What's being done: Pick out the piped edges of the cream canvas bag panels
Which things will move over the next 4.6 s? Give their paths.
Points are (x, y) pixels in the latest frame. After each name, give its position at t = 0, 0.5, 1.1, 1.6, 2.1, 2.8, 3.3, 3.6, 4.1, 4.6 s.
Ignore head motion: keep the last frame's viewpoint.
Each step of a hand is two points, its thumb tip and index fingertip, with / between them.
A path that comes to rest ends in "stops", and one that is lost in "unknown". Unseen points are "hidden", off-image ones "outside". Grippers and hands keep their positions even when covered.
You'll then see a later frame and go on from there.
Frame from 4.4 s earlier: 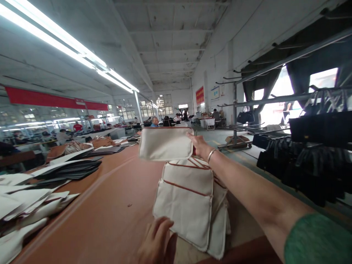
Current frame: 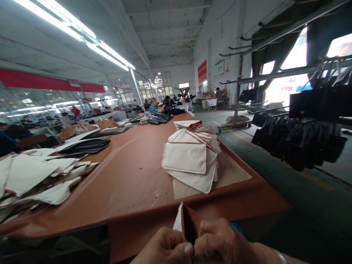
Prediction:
cream canvas pouch with brown trim: (186, 224) (190, 225) (185, 237) (197, 243) (186, 248) (194, 243) (197, 244) (193, 245) (192, 243) (194, 241)
thin metal awl: hidden (202, 232) (210, 222) (200, 199) (193, 206) (198, 209) (197, 206) (199, 209) (204, 224) hidden
right hand: (197, 262)/outside outside/(212, 262) (206, 248)/(212, 249) (194, 224)/(195, 219) (188, 236)/(178, 223) (195, 246)/(196, 233) (201, 238)/(197, 234) (198, 240)/(196, 233) (202, 236)/(205, 241) (205, 252)/(204, 253)

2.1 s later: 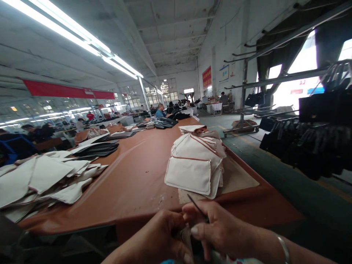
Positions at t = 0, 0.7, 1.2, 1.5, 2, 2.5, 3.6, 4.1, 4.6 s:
cream canvas pouch with brown trim: (191, 246) (199, 243) (202, 244) (198, 246) (197, 243) (199, 242) (199, 233) (165, 208) (175, 116)
thin metal awl: (198, 208) (203, 211) (202, 208) (204, 211) (208, 226) hidden (200, 218) (197, 154) (195, 126)
left hand: outside/(203, 255) (201, 245)/(193, 245) (208, 246)/(196, 248) (194, 240)/(193, 245) (194, 230)/(192, 244) (209, 238)/(200, 255) (192, 241)/(186, 248) unknown
right hand: (193, 235)/(184, 223) (200, 246)/(201, 234) (206, 239)/(202, 235) (203, 241)/(201, 234) (206, 237)/(210, 242) (210, 251)/(209, 253) (203, 243)/(209, 246) (170, 232)/(168, 212) (184, 117)/(185, 117)

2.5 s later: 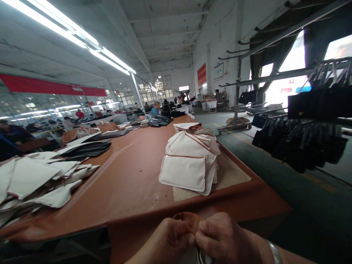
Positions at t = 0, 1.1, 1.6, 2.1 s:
cream canvas pouch with brown trim: (191, 242) (191, 233) (156, 209) (168, 113)
thin metal awl: hidden (192, 217) (190, 152) (189, 124)
left hand: (201, 238)/(192, 255) (184, 241)/(178, 249) unknown
right hand: (201, 252)/(201, 253) (195, 244)/(201, 246) (161, 234)/(159, 214) (178, 114)/(179, 115)

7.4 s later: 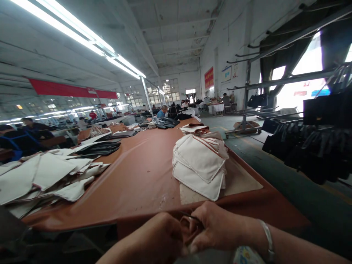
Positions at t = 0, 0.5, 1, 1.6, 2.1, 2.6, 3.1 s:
cream canvas pouch with brown trim: (189, 235) (192, 241) (199, 238) (203, 234) (202, 236) (201, 239) (201, 242)
thin metal awl: (193, 218) (205, 199) (207, 211) (210, 208) (211, 211) (211, 220) (216, 223)
left hand: (192, 259)/outside outside/(187, 263) (207, 250)/(199, 249) (211, 239)/(200, 248) (206, 234)/(199, 244) (204, 244)/(197, 250) (196, 250)/(202, 260)
right hand: (192, 255)/(193, 237) (204, 218)/(200, 211) (202, 238)/(206, 236) (207, 228)/(210, 232) (209, 238)/(212, 238) (209, 240)/(211, 240) (210, 242)/(216, 245)

